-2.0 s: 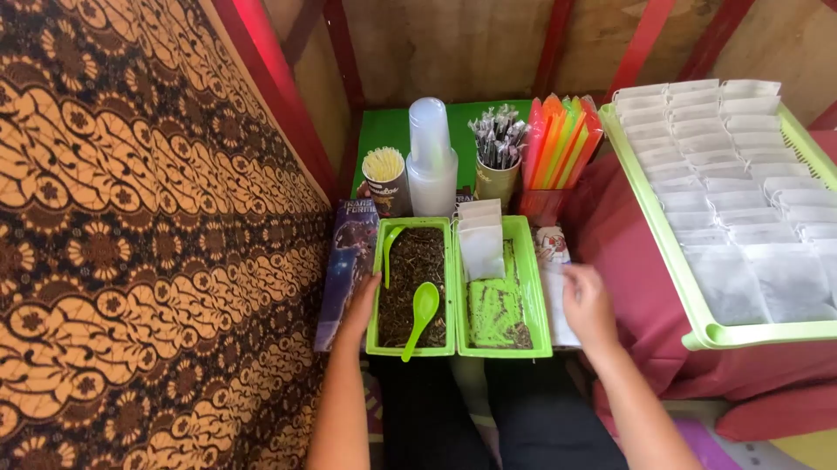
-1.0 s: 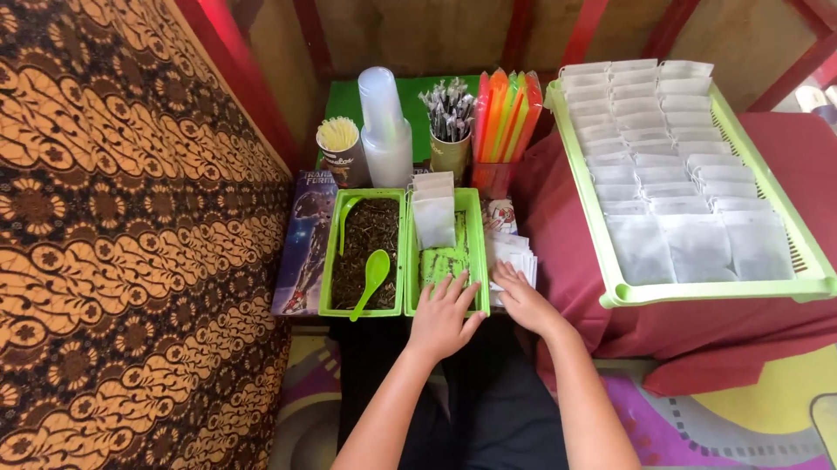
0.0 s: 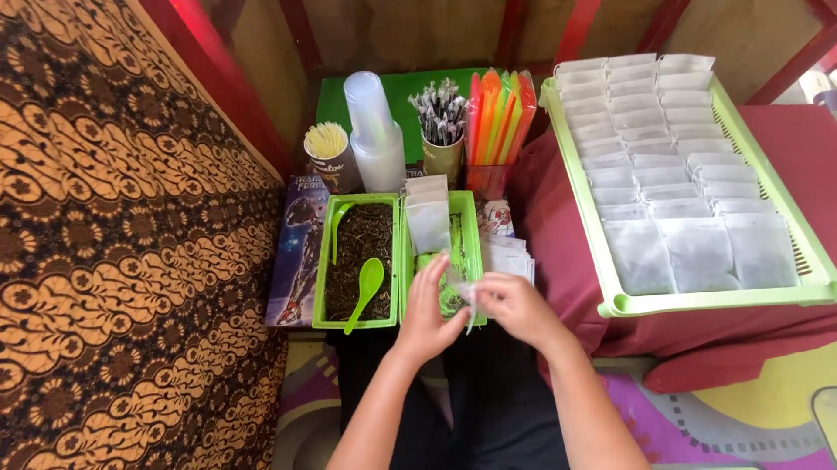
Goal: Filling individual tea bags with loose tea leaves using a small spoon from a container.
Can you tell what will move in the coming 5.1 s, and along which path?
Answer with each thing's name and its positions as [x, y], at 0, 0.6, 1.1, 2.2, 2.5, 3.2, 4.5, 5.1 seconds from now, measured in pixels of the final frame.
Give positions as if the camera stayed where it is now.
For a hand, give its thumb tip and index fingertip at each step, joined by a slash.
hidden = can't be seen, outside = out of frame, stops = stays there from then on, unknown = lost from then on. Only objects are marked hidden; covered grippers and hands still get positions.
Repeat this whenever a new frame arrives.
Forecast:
green plastic spoon: [368, 286] [368, 286] [368, 286] [368, 286] [368, 286] [368, 286] [374, 281] [386, 230]
white paper tea bag: [464, 292] [409, 279] [387, 281] [359, 291] [368, 302] [375, 323] [307, 294] [327, 273]
left hand: [470, 311]/[450, 259] [395, 269]/[403, 266] [360, 289]/[352, 284] [359, 307]/[345, 325] [368, 319]/[361, 305] [381, 322]/[357, 289] [329, 293]/[285, 260] [341, 273]/[302, 248]
right hand: [473, 293]/[467, 302] [433, 275]/[433, 282] [395, 294]/[399, 301] [369, 310]/[373, 316] [381, 315]/[379, 323] [369, 315]/[370, 316] [349, 337]/[347, 324] [384, 245]/[375, 240]

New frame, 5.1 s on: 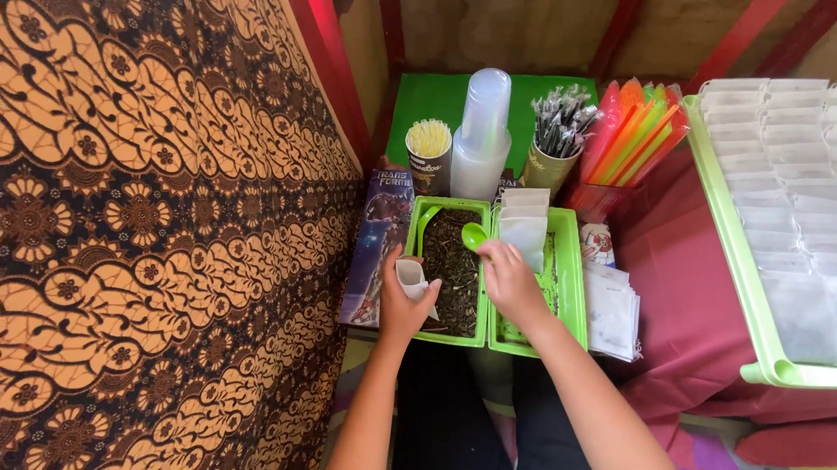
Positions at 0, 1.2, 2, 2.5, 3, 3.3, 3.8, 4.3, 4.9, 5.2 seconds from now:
green plastic spoon: [479, 242] [472, 241] [484, 255] [485, 255] [474, 273] [465, 286] [458, 293] [455, 291] [446, 292] [440, 293]
white paper tea bag: [413, 278] [413, 276] [415, 277] [424, 277] [439, 284] [439, 290] [434, 292] [431, 291] [423, 291] [418, 291]
left hand: [438, 283]/[399, 250] [437, 284]/[397, 248] [441, 286]/[399, 246] [448, 295]/[411, 247] [458, 300]/[433, 249] [459, 302]/[440, 250] [461, 300]/[433, 252] [460, 297]/[426, 251] [449, 297]/[418, 252] [446, 296]/[414, 253]
right hand: [485, 260]/[477, 253] [492, 244]/[493, 243] [517, 252]/[525, 251] [524, 251]/[535, 251] [509, 273]/[514, 276] [499, 292]/[492, 300] [469, 327]/[455, 309] [467, 326]/[457, 309] [461, 331]/[449, 317] [454, 332]/[441, 315]

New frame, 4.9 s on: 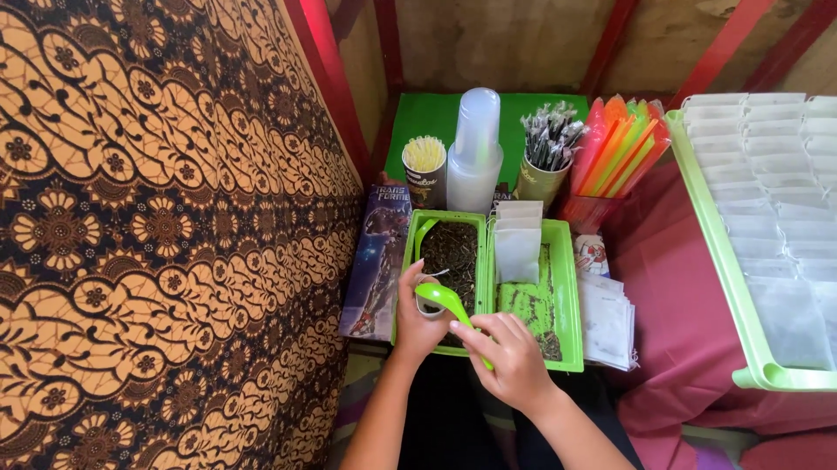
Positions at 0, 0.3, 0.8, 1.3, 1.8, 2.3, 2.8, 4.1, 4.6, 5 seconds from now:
green plastic spoon: [451, 302] [445, 303] [482, 280] [462, 268] [462, 270] [474, 279] [475, 277] [458, 284] [444, 292] [431, 298]
white paper tea bag: [429, 303] [424, 303] [412, 305] [412, 306] [413, 302] [415, 303] stops
left hand: [455, 308]/[422, 265] [452, 307]/[418, 265] [439, 310]/[405, 272] [439, 315]/[402, 273] [442, 316]/[402, 271] stops
right hand: [468, 340]/[455, 326] [461, 341]/[447, 325] [491, 309]/[480, 289] [464, 291]/[461, 276] [477, 280]/[468, 272] [508, 278]/[493, 272] [509, 279]/[494, 273] [500, 282]/[479, 285] [457, 317]/[444, 308] [442, 338]/[431, 324]

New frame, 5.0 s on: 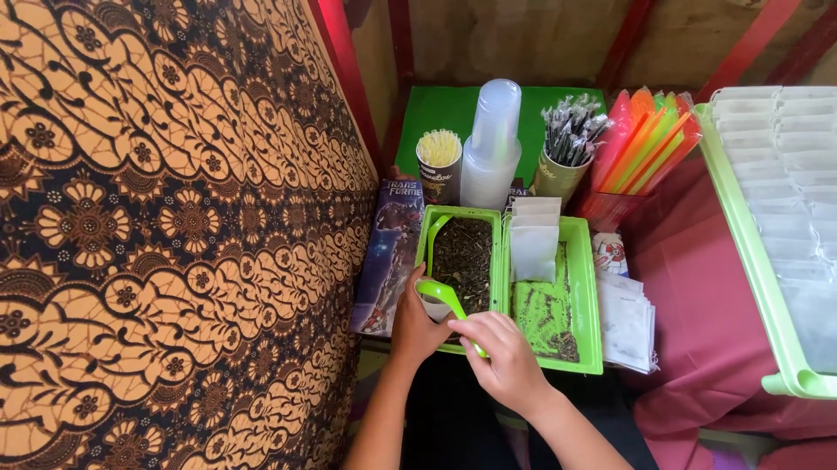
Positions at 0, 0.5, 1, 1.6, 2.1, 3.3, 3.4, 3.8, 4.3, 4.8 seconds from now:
green plastic spoon: [450, 298] [452, 298] [495, 284] [487, 276] [483, 273] [490, 275] [491, 274] [489, 278] [497, 275] [476, 287]
right hand: [461, 339]/[451, 325] [466, 345]/[454, 329] [498, 319]/[492, 301] [489, 303]/[484, 289] [491, 292]/[489, 285] [524, 280]/[504, 280] [525, 281]/[506, 280] [524, 281]/[504, 281] [550, 285]/[520, 283] [525, 301]/[497, 294]

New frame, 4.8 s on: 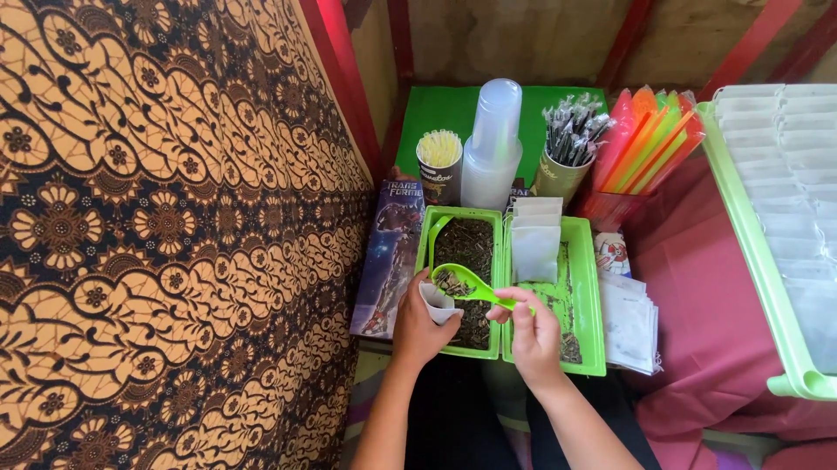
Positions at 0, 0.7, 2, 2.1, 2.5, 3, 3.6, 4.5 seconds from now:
green plastic spoon: [473, 289] [467, 292] [452, 300] [453, 302] [497, 280] [488, 293] [486, 296] [497, 286]
right hand: [522, 304]/[494, 296] [489, 329]/[475, 310] [471, 345]/[462, 330] [471, 345]/[462, 329] [511, 313]/[506, 292] [489, 320]/[489, 303] [497, 303]/[495, 298] [527, 303]/[515, 294]

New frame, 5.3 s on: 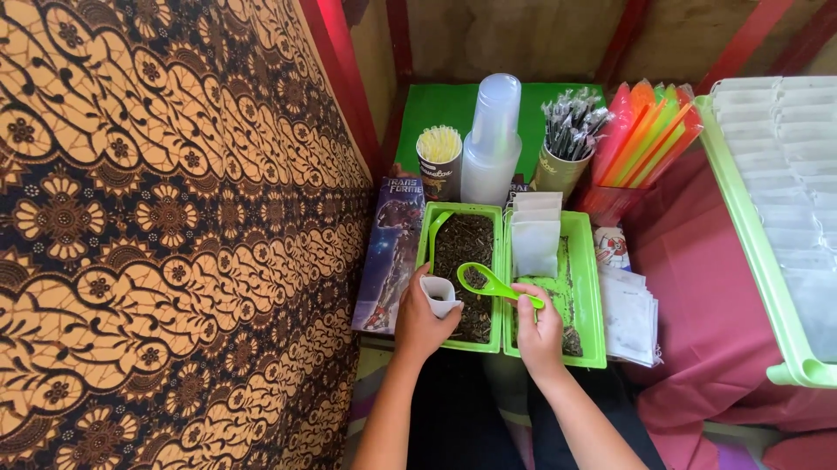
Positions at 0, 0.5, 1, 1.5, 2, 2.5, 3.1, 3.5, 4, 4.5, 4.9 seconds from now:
green plastic spoon: [492, 285] [489, 277] [464, 289] [463, 290] [493, 304] [498, 316] [548, 321] stops
white paper tea bag: [439, 295] [441, 296] [440, 301] [438, 301] [432, 294] [432, 294] [520, 280] [533, 258] [533, 262] [529, 268] [528, 272]
left hand: [459, 310]/[426, 267] [459, 313]/[427, 267] [456, 310]/[427, 268] [455, 310]/[425, 268] [464, 312]/[420, 266] [458, 305]/[430, 284] [534, 300]/[510, 265] [536, 265]/[525, 246] [532, 265]/[526, 252] [527, 263]/[522, 252] [529, 274]/[515, 240]
right hand: [525, 301]/[513, 292] [533, 294]/[516, 284] [475, 332]/[471, 310] [481, 336]/[476, 321] [508, 317]/[506, 304] [503, 326]/[497, 321] [532, 301]/[533, 299] [543, 261]/[546, 258] [537, 265]/[538, 264] [531, 266]/[533, 259] [530, 272]/[531, 265]

